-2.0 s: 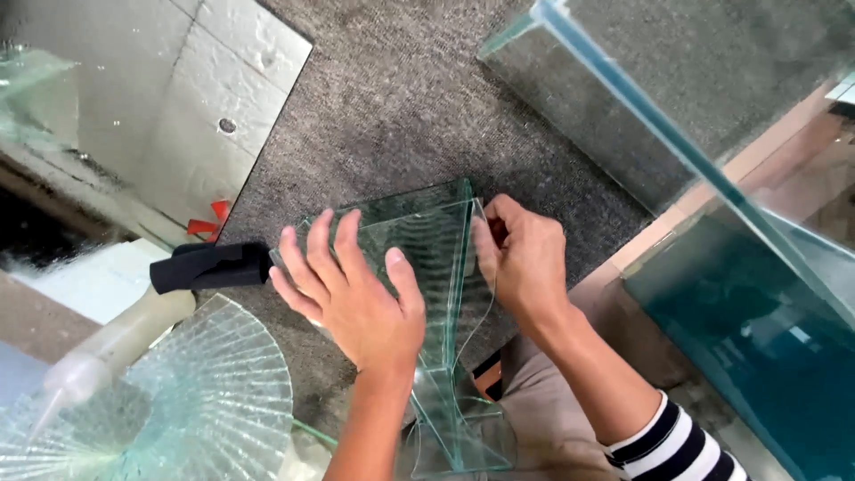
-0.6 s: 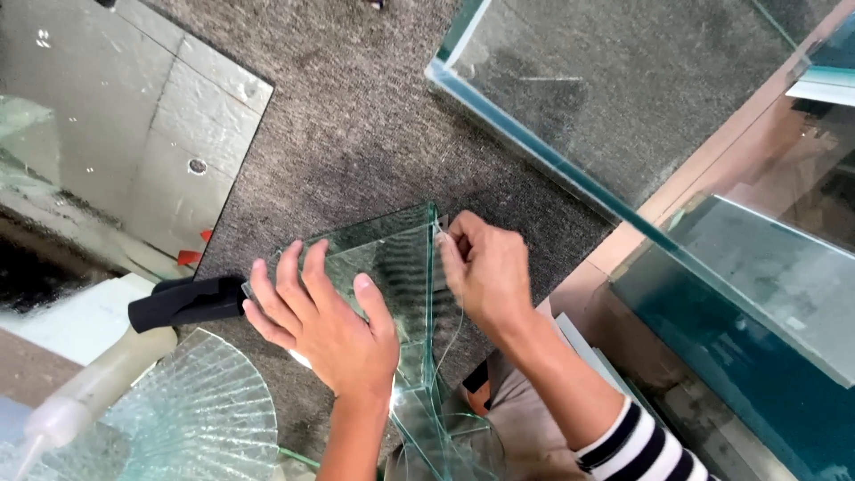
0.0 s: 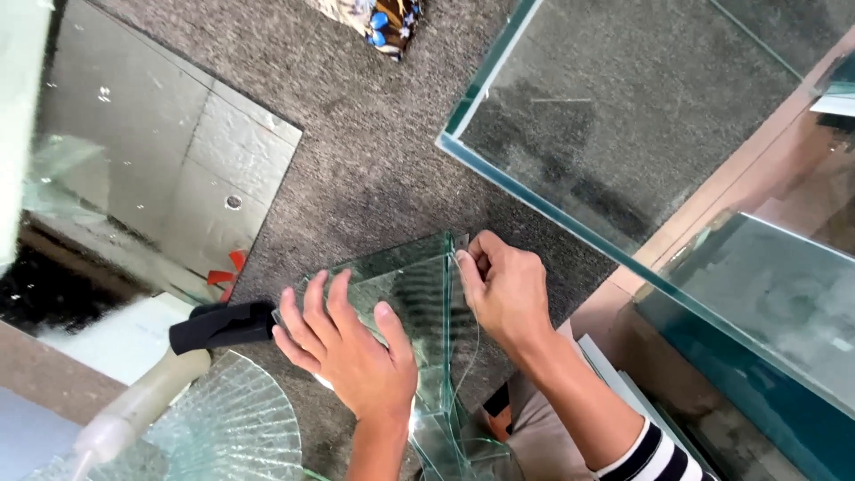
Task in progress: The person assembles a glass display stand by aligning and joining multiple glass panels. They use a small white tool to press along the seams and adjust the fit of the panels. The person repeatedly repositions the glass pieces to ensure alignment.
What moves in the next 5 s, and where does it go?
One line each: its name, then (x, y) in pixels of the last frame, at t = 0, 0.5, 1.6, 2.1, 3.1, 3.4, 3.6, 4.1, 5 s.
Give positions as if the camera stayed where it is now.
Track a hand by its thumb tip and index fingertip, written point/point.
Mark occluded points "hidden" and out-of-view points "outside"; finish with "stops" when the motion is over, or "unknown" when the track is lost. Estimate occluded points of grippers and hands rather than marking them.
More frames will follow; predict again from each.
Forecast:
small flat scraper blade: (462, 262) (458, 267) (458, 261) (468, 283) (459, 285) stops
right hand: (462, 255)/(475, 272) (458, 251)/(473, 268) (459, 247)/(473, 268) (470, 267)/(484, 287) (461, 271)/(473, 286) stops

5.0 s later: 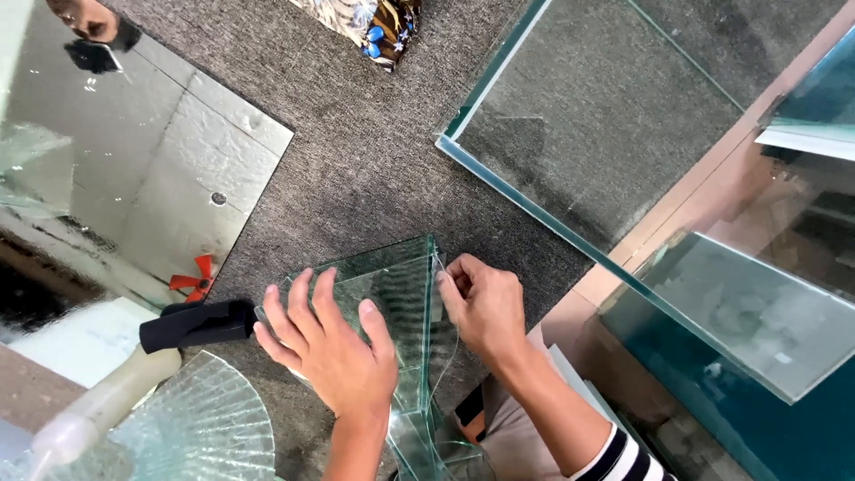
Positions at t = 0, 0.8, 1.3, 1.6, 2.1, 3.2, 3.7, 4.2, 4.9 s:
small flat scraper blade: (440, 286) (439, 289) (443, 292) (441, 291) (441, 293) (444, 270) (448, 274) (438, 281) (434, 312)
right hand: (442, 275)/(450, 291) (443, 276)/(453, 292) (446, 276)/(456, 293) (445, 276)/(458, 295) (442, 275)/(456, 293) (448, 256)/(457, 267) (450, 263)/(462, 280) (440, 271)/(451, 283) (435, 299)/(442, 310)

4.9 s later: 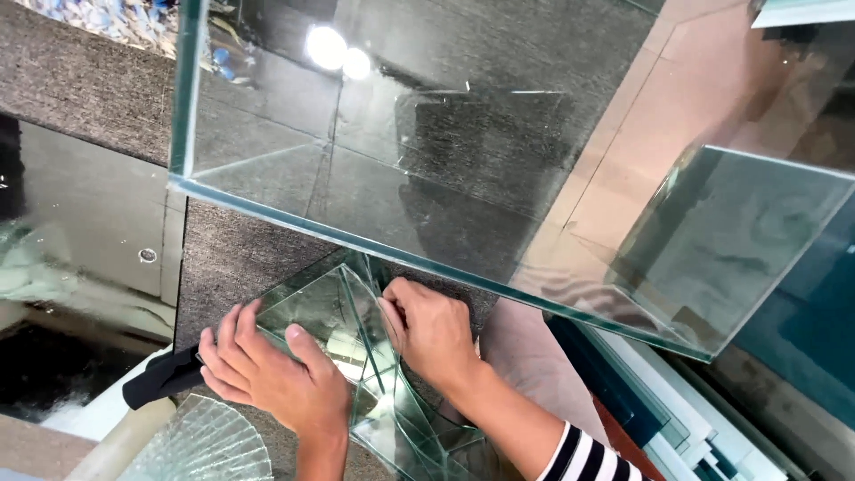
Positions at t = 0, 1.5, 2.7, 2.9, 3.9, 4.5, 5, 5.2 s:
small flat scraper blade: (386, 314) (408, 298) (393, 321) (390, 315) (388, 307) (395, 320) (389, 310) (385, 305)
right hand: (384, 301)/(395, 310) (411, 286)/(420, 296) (391, 301)/(409, 317) (388, 303)/(408, 319) (381, 286)/(400, 302) (391, 298)/(412, 312) (382, 290)/(406, 305) (379, 288)/(403, 307)

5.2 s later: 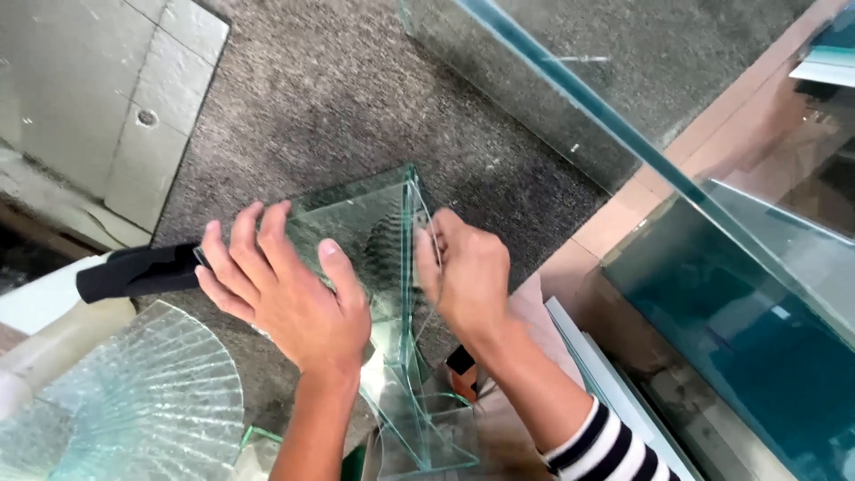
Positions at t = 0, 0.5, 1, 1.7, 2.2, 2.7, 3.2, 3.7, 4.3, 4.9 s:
small flat scraper blade: (421, 247) (429, 262) (430, 269) (421, 256) (437, 256) (428, 261) (428, 263) (430, 251) (427, 219) (424, 199)
right hand: (420, 226)/(439, 254) (434, 238)/(443, 259) (432, 248)/(447, 267) (422, 233)/(442, 256) (444, 236)/(448, 261) (430, 238)/(439, 258) (432, 238)/(442, 259) (432, 224)/(439, 245) (429, 192)/(440, 212) (427, 180)/(436, 201)

